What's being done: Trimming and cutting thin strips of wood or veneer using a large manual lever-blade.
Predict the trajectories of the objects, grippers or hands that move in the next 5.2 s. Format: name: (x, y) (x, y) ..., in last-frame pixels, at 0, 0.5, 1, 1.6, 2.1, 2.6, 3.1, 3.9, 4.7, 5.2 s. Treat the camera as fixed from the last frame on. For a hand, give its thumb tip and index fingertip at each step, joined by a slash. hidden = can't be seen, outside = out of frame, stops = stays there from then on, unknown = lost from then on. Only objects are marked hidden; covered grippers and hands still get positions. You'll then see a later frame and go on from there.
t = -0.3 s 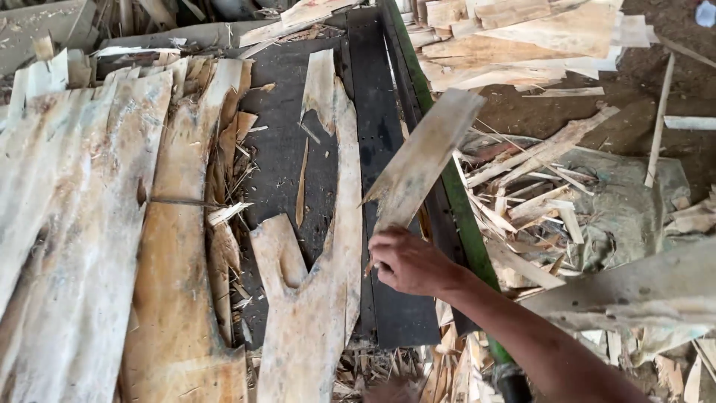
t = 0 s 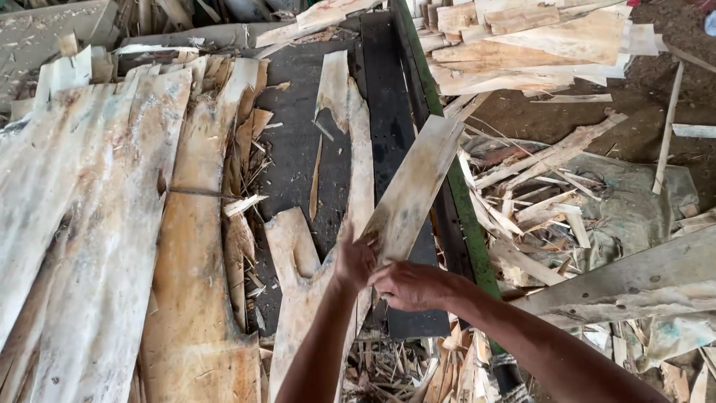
green lever blade with black handle: (453, 190) (453, 190) (421, 185) (406, 187) (404, 192) (412, 197) (408, 206) (404, 196) (391, 201) (386, 212)
wide pale veneer sheet: (313, 297) (313, 297) (313, 297) (313, 297) (313, 297) (313, 297) (313, 297) (313, 297) (313, 297) (285, 309)
short pale veneer strip: (414, 188) (377, 228) (391, 221) (396, 218) (396, 214) (318, 237) (342, 254) (333, 261) (266, 260) (228, 226)
braided rope: hidden (494, 391) outside outside outside outside outside outside (315, 226) (267, 232)
left hand: (346, 223)/(376, 232) (368, 264)/(366, 261) (385, 250)/(387, 256) (388, 244)/(390, 254) (383, 242)/(385, 248) (354, 252)/(343, 251) (371, 256)/(363, 255) (361, 255)/(358, 257) (261, 280)/(256, 269) (264, 338)/(231, 320)
right hand: (389, 299)/(396, 301) (417, 294)/(405, 279) (481, 384)/(489, 354) (462, 383)/(479, 350) (446, 372)/(461, 350) (462, 382)/(479, 352) (458, 383)/(472, 360) (455, 373)/(458, 354) (454, 371)/(467, 364) (464, 383)/(463, 371)

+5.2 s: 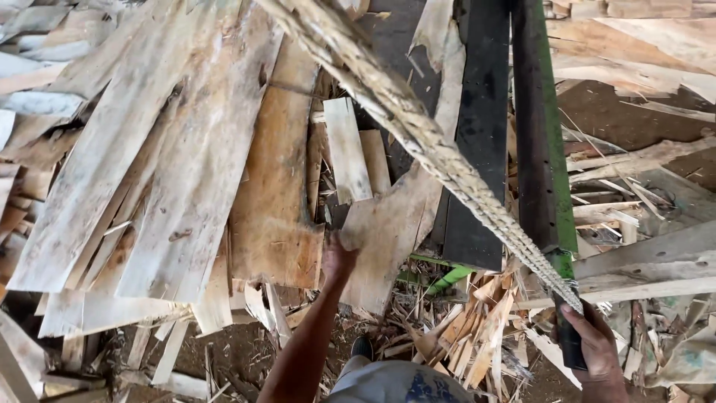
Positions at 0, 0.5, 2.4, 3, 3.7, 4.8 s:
wide pale veneer sheet: (392, 224) (390, 231) (385, 312) (411, 215) (449, 177) (444, 182)
braided rope: (420, 140) (308, 158) (306, 263) (306, 263) (453, 355) (397, 342)
left hand: (361, 247)/(335, 225) (362, 241)/(355, 227) unknown
right hand: (568, 309)/(563, 304) (561, 304)/(554, 293) (452, 299)/(449, 294) (567, 293)/(536, 281) (540, 301)/(545, 291) (542, 305)/(547, 286)

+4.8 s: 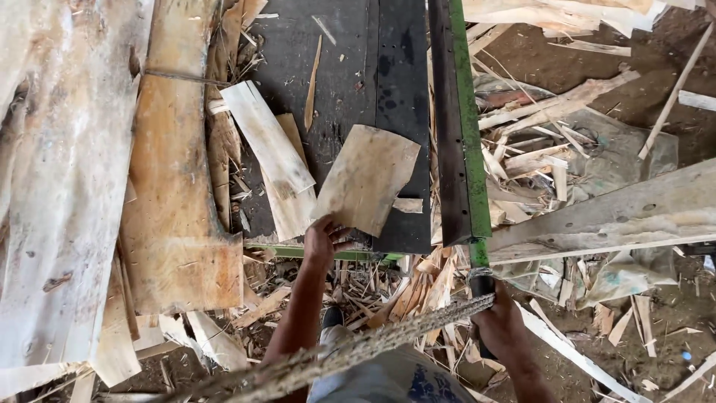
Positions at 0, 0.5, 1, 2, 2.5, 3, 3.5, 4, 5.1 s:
green lever blade with black handle: (461, 129) (458, 139) (462, 141) (474, 140) (477, 113) stops
wide pale veneer sheet: (366, 179) (397, 174) (398, 167) (280, 173) stops
long tapered veneer strip: hidden hidden hidden (513, 193) (513, 193) (517, 187) (591, 113) (630, 65) (376, 139)
braided rope: (336, 353) (335, 371) (413, 369) (279, 352) (207, 252) stops
left hand: (330, 218)/(339, 214) (391, 224)/(392, 225) (392, 220)/(394, 222) (336, 233)/(325, 229) (465, 313)/(475, 291) (349, 309)/(348, 301) (365, 292)/(366, 282) (386, 222)/(379, 198) (375, 217)/(374, 206)
right hand: (471, 307)/(477, 283) (472, 305)/(481, 278) (479, 294)/(481, 283) (465, 296)/(473, 286) (486, 239)/(473, 241) (482, 192)/(491, 192) (541, 153)/(564, 135) (495, 196)/(519, 171) (419, 238)/(411, 215)

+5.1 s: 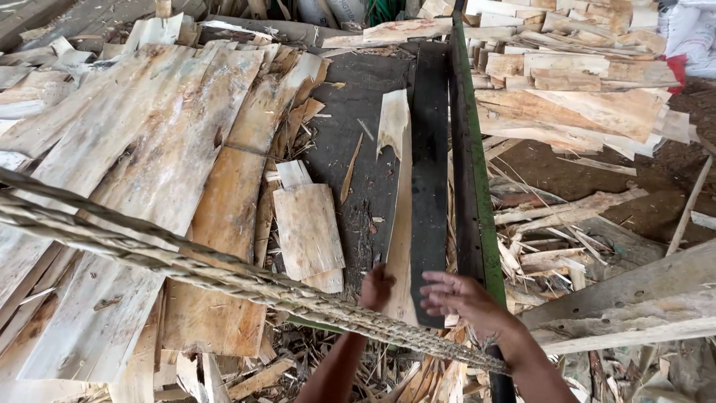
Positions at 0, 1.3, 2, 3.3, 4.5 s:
green lever blade with black handle: (473, 190) (473, 190) (473, 190) (491, 205) (488, 206)
long tapered veneer strip: (399, 207) (404, 221) (333, 208) (396, 258) (442, 220)
short veneer piece with pointed tip: hidden (445, 202) (551, 114) (320, 173) (320, 173)
braided rope: (246, 285) (246, 285) (246, 285) (373, 396) outside
left hand: (392, 280)/(391, 270) (339, 283)/(350, 268) (276, 289)/(275, 269) (384, 306)/(389, 284) (446, 333)/(423, 286)
right hand: (433, 295)/(426, 275) (476, 193)/(441, 199) (522, 185)/(528, 180) (523, 380)/(514, 353) (494, 361)/(501, 355)

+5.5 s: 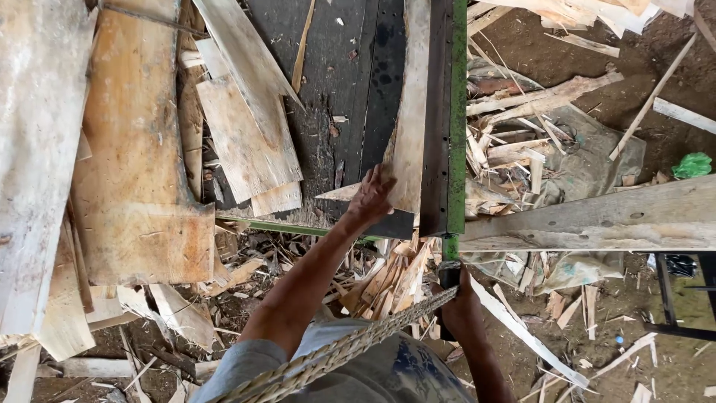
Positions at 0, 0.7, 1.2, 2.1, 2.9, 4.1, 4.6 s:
green lever blade with black handle: (450, 123) (442, 123) (459, 118) (474, 119) (470, 117) (453, 124) (473, 139)
long tapered veneer strip: (412, 112) (413, 113) (409, 95) (367, 97) (362, 91) (297, 134) (290, 143)
braided rope: (336, 350) (309, 352) (301, 336) (277, 333) (291, 333) (394, 343) (488, 354)
left hand: (391, 209)/(395, 179) (393, 212)/(397, 178) (367, 190)/(367, 173) (341, 205)/(334, 229) (320, 159)/(322, 144) (334, 135)/(328, 118) (317, 133)/(319, 134)
right hand: (435, 286)/(453, 261) (417, 281)/(431, 272) (435, 283)/(450, 276) (443, 288)/(459, 283) (446, 288)/(459, 280) (440, 287)/(467, 259) (471, 301)/(486, 274)

